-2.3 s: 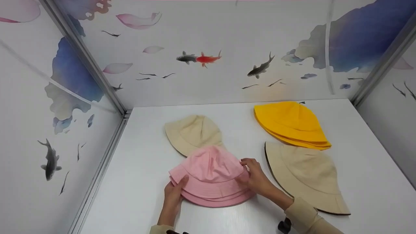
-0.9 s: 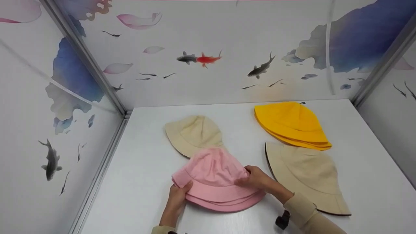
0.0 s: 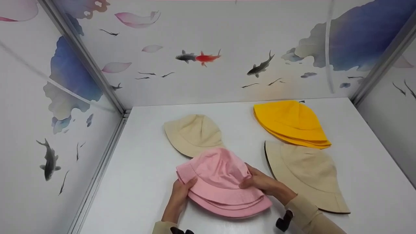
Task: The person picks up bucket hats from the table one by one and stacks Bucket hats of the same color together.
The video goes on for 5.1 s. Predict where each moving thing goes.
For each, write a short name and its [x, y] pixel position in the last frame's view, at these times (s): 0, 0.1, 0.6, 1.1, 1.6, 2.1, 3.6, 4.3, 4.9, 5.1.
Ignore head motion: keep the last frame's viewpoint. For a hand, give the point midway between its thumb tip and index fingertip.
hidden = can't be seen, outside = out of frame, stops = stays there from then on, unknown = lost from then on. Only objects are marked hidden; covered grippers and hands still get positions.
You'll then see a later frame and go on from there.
stack of pink bucket hats: [222, 182] [222, 181] [225, 178] [223, 163] [226, 131] [239, 119] [237, 132] [236, 131] [238, 127] [238, 127]
beige bucket hat: [193, 134] [193, 134] [193, 134] [193, 134] [193, 134] [193, 134] [192, 140] [195, 144] [204, 152] [201, 154]
left hand: [198, 174] [199, 174] [198, 174] [196, 166] [190, 161] [190, 152] [198, 152] [203, 153] [211, 157] [212, 158]
right hand: [239, 174] [240, 173] [243, 169] [242, 157] [247, 127] [254, 120] [255, 139] [257, 132] [238, 146] [232, 151]

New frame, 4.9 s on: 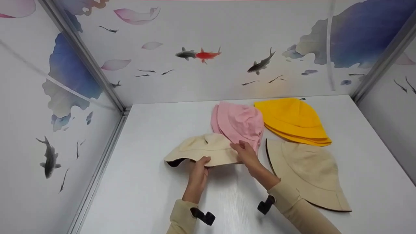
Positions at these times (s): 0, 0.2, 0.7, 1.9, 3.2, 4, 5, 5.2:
beige bucket hat: [205, 150] [202, 151] [217, 153] [220, 163] [228, 168] stops
left hand: [211, 154] [212, 155] [207, 152] [188, 156] [198, 162] stops
right hand: [238, 143] [233, 149] [237, 150] [252, 162] [260, 164] [284, 159] [329, 162] [332, 166]

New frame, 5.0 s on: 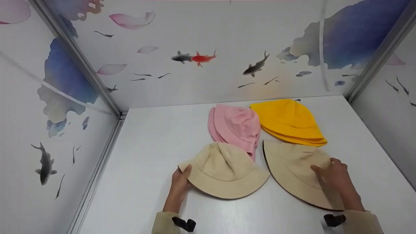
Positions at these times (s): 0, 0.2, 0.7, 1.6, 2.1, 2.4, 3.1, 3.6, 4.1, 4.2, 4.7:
beige bucket hat: [223, 171] [223, 171] [223, 171] [223, 171] [223, 171] [223, 171] [222, 171] [217, 172] [204, 178] [201, 178] hidden
beige bucket hat: [303, 173] [303, 173] [303, 174] [302, 172] [302, 170] [302, 167] [292, 157] [274, 158] [246, 160] [241, 161] [224, 169]
right hand: [325, 162] [328, 166] [326, 170] [320, 168] [321, 164] [321, 162] [316, 161] [298, 157] [268, 152] [264, 154] [244, 157]

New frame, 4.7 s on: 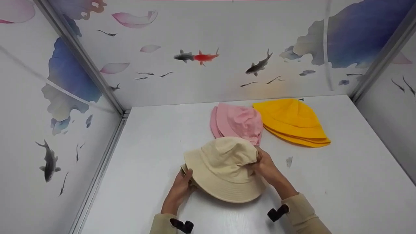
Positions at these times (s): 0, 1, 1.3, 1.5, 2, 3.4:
right hand: [246, 157] [242, 156] [249, 153] [253, 157] [255, 169] unknown

